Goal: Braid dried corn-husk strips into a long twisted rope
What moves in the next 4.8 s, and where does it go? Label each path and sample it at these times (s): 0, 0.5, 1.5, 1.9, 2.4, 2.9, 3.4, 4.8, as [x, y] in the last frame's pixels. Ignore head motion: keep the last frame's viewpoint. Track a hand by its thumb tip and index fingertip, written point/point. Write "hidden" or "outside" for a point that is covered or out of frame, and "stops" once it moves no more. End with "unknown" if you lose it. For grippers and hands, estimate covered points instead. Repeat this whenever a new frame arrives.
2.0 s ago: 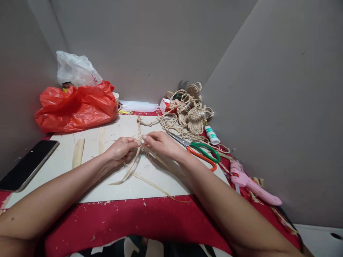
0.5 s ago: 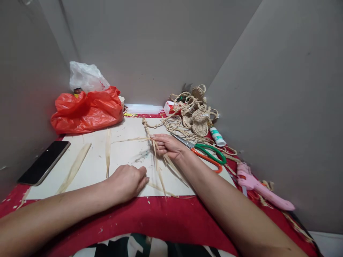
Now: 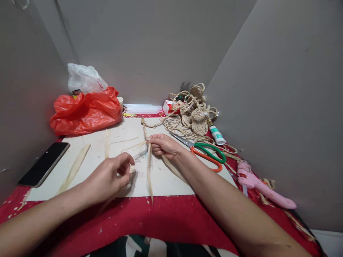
thin corn-husk strip: [109, 201] [108, 175] [114, 171] [113, 172] [112, 174] [110, 178] [108, 182] hidden
left hand: [132, 173]/[134, 168] [135, 146]/[137, 148] [143, 149]/[142, 149] [143, 147]/[138, 155] [143, 147]/[141, 152] [142, 149]/[140, 154] [141, 148]/[139, 155] [143, 152]/[141, 144]
right hand: [147, 141]/[155, 142] [144, 141]/[152, 145] [143, 143]/[150, 146] [143, 143]/[149, 146] [142, 143]/[148, 146] [141, 143]/[148, 146] [142, 143]/[147, 146] [143, 149]/[147, 146]

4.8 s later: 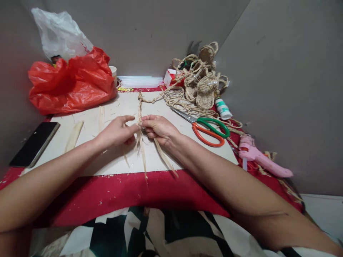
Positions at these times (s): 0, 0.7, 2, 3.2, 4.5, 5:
left hand: [138, 128]/[137, 121] [139, 125]/[139, 129] [141, 127]/[134, 132] [142, 128]/[140, 132] [142, 124]/[138, 131] [141, 125]/[142, 131]
right hand: [139, 125]/[143, 122] [143, 126]/[145, 117] [142, 132]/[142, 141] [139, 123]/[146, 131] [136, 135]/[144, 131] [164, 117]/[164, 120]

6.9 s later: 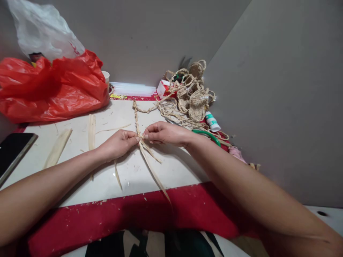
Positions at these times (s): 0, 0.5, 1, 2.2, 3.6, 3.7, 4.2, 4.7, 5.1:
corn-husk braid: [138, 128] [138, 132] [137, 133] [137, 131] [138, 130] [137, 129] [134, 134] [136, 133] [136, 132]
left hand: [142, 139]/[137, 147] [141, 141]/[137, 150] [142, 143]/[134, 149] [134, 145]/[132, 152] [137, 142]/[139, 149] [138, 143]/[138, 150] [139, 145]/[136, 152] [138, 144]/[137, 151] [141, 144]/[138, 149]
right hand: [144, 138]/[146, 142] [138, 147]/[139, 156] [140, 157]/[146, 165] [137, 142]/[143, 147] [140, 144]/[141, 149] [140, 144]/[142, 151] [139, 148]/[142, 155] [140, 148]/[142, 158] [137, 153]/[147, 164]

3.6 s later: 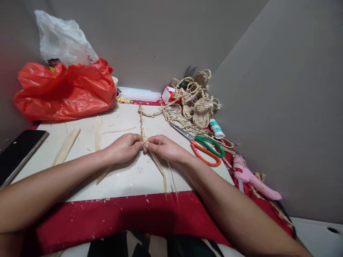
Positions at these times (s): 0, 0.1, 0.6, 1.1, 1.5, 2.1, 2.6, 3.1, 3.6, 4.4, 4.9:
left hand: [141, 145]/[143, 151] [142, 145]/[142, 152] [143, 148]/[140, 154] [143, 146]/[141, 153] [146, 147]/[142, 151] [146, 148]/[145, 155] [137, 155]/[138, 154] [140, 137]/[141, 140] [143, 148]/[143, 155] [141, 148]/[141, 155] [143, 150]/[140, 156]
right hand: [144, 147]/[145, 152] [144, 147]/[145, 153] [143, 150]/[145, 158] [144, 151]/[145, 161] [142, 155]/[151, 166] [140, 143]/[152, 154] [140, 145]/[151, 153] [142, 146]/[143, 152] [142, 149]/[145, 154] [147, 150]/[150, 159] [138, 173]/[150, 183]

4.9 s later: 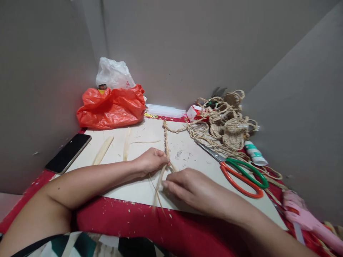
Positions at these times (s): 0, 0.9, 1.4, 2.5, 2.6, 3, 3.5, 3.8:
wide corn-husk strip: [126, 146] [136, 130] [201, 215] [173, 209] [174, 209] [169, 211] [172, 208] [171, 209]
left hand: [170, 161]/[168, 166] [169, 164]/[169, 169] [174, 160]/[169, 164] [172, 157]/[169, 164] [173, 157]/[169, 163] [172, 156]/[169, 163] [175, 154]/[170, 161] [173, 152]/[169, 158]
right hand: [167, 181]/[178, 193] [137, 120]/[141, 117] [182, 165]/[185, 166] [168, 170]/[173, 175] [170, 170]/[173, 174] [166, 171]/[169, 177] stops

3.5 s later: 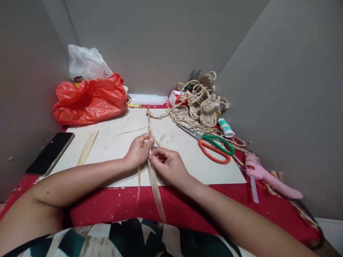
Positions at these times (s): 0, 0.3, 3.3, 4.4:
wide corn-husk strip: [155, 186] [154, 186] [157, 155] [176, 160]
right hand: [150, 157]/[151, 162] [149, 156]/[151, 161] [136, 121]/[135, 130] [169, 138]/[170, 143]

